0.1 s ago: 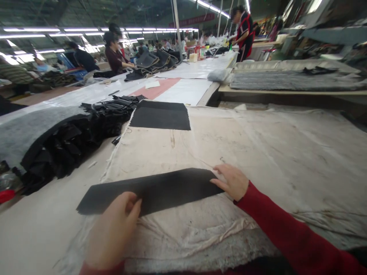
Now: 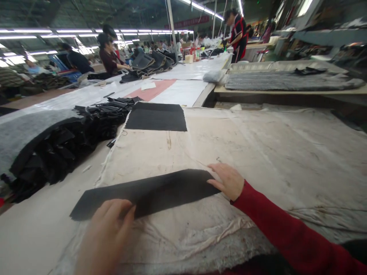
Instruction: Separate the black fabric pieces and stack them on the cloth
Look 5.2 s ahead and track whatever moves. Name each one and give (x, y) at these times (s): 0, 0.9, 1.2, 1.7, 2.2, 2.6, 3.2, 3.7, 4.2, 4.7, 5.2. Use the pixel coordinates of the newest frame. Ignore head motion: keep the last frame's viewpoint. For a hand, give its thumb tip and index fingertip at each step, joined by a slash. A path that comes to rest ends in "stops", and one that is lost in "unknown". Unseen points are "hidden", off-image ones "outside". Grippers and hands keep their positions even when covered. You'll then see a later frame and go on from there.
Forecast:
black fabric strip: (154, 194) (157, 155) (155, 132) (156, 127) stops
black fabric strip: hidden (156, 188) (156, 188) (156, 188) (156, 188) (156, 188) (156, 188) (156, 188) (156, 188) (156, 188) (148, 194)
left hand: (133, 211)/(131, 209) (115, 153)/(113, 150) (127, 132)/(125, 130) (131, 126)/(126, 121) (131, 126)/(125, 120) (132, 125)/(126, 121) (131, 126)/(131, 122) (134, 131)/(139, 131) (145, 135)/(149, 136) (139, 179)/(142, 184) (128, 209)/(125, 206)
right hand: (209, 179)/(208, 168) (200, 148)/(198, 146) (185, 131)/(184, 127) (181, 128)/(182, 124) (181, 128)/(182, 125) (181, 129)/(183, 125) (180, 129)/(181, 122) (178, 133)/(171, 133) (175, 156)/(165, 154) (184, 188)/(170, 187) (201, 185)/(198, 184)

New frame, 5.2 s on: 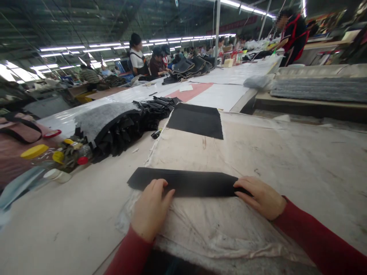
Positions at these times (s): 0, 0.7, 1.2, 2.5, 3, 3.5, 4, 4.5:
black fabric strip: (185, 183) (187, 184) (200, 195) (185, 184) (185, 185) (185, 184) (197, 202) (195, 192)
left hand: (171, 190)/(168, 187) (177, 207)/(178, 195) (168, 200)/(166, 195) (173, 188)/(166, 186) (173, 188)/(166, 186) (174, 187)/(169, 183) (171, 216)/(174, 211) (167, 191)/(162, 187)
right hand: (239, 191)/(235, 188) (238, 189)/(234, 179) (251, 188)/(249, 192) (242, 184)/(249, 191) (244, 186)/(247, 182) (244, 186)/(243, 178) (247, 186)/(242, 186) (246, 188)/(251, 196)

